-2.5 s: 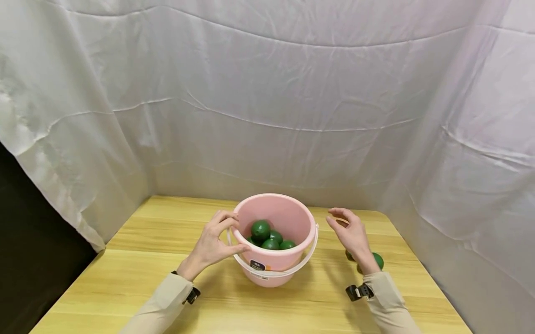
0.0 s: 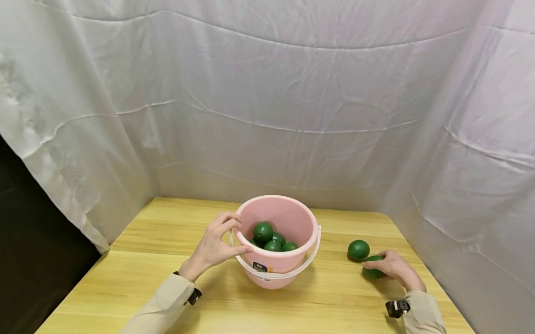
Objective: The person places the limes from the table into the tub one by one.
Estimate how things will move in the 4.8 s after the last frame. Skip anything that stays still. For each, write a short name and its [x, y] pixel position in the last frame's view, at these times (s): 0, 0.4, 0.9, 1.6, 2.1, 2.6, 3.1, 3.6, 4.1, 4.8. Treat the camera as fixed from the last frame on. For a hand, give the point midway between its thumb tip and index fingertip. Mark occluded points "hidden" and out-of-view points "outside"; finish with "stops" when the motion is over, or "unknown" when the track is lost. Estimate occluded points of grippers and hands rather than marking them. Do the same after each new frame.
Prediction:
dark green lime: [374, 266] [378, 259] [381, 245] [368, 229] [351, 224] [335, 212] [322, 210] [307, 209] [300, 209] [284, 233]
right hand: [371, 261] [373, 253] [375, 243] [360, 226] [343, 221] [327, 209] [314, 206] [302, 207] [295, 206] [296, 207]

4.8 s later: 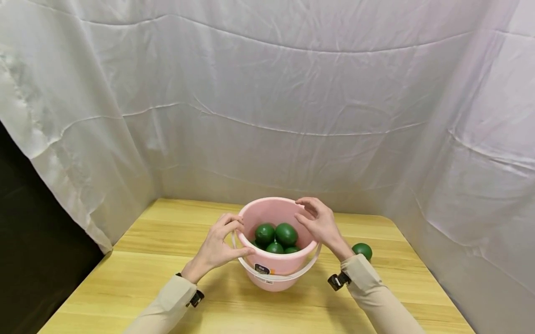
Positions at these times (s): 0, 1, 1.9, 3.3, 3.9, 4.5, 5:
dark green lime: [362, 251] [362, 251] hidden [360, 253] [357, 251] [356, 238] [350, 228]
right hand: [298, 209] [319, 213] [338, 225] [359, 245] [353, 251] [350, 238] [342, 226]

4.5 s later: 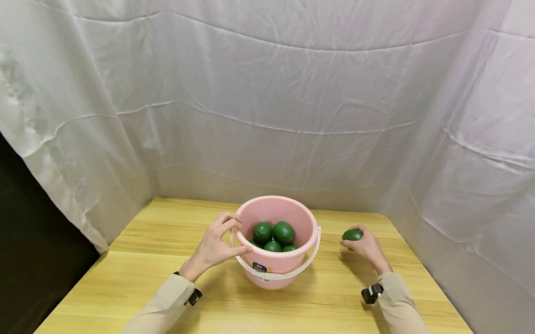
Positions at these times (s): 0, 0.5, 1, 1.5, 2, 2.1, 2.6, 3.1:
dark green lime: [353, 236] [347, 225] [341, 218] [330, 211] [320, 205] [318, 205] [303, 205] [290, 208]
right hand: [347, 236] [339, 224] [333, 217] [321, 210] [313, 205] [313, 204] [299, 205] [287, 208]

